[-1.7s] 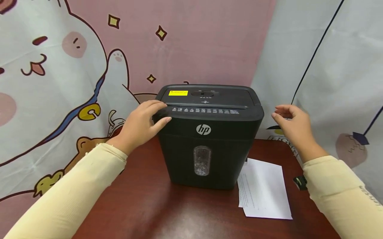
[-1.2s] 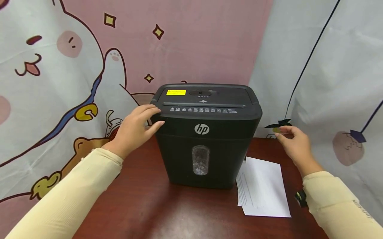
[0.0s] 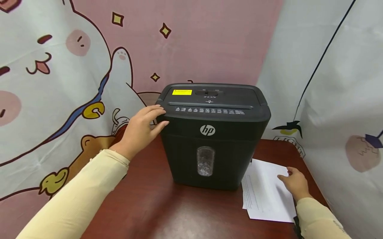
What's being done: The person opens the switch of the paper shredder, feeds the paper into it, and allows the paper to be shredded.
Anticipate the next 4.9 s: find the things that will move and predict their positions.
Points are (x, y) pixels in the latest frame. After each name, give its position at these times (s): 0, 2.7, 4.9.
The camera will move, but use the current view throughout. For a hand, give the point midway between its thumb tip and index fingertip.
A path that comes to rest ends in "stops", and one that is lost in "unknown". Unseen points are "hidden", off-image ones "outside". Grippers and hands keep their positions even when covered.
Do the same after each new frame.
right hand: (289, 173) (287, 192) unknown

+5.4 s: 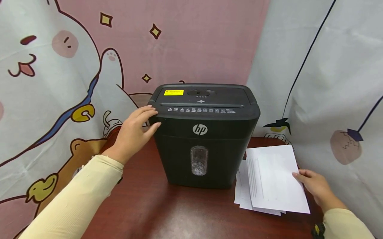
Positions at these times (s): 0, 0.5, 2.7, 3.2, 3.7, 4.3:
white sheet with printed text: (275, 178) (280, 166) hidden hidden (290, 73) (264, 58)
right hand: (301, 172) (308, 163) unknown

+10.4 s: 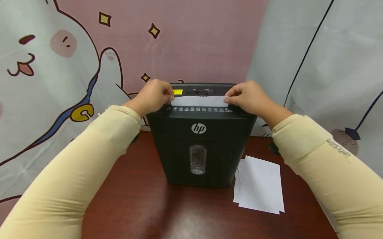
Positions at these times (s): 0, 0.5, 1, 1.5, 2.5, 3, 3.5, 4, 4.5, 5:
left hand: (177, 99) (177, 101) (174, 101) (169, 102) (164, 112) (163, 116) stops
right hand: (229, 100) (230, 102) (238, 98) (251, 93) (270, 102) (277, 112) (282, 132) (287, 149) (290, 164) (287, 176)

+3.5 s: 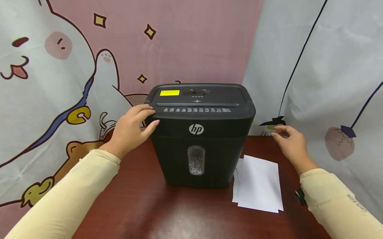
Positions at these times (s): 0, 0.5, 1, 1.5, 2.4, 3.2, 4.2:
right hand: (279, 131) (284, 148) (288, 162) (285, 174) (281, 185) stops

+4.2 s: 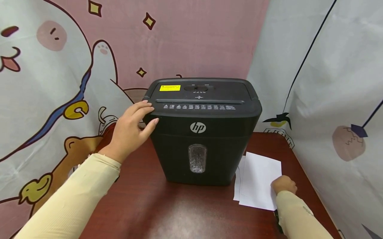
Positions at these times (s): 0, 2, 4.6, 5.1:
left hand: (159, 114) (159, 115) (160, 103) (167, 95)

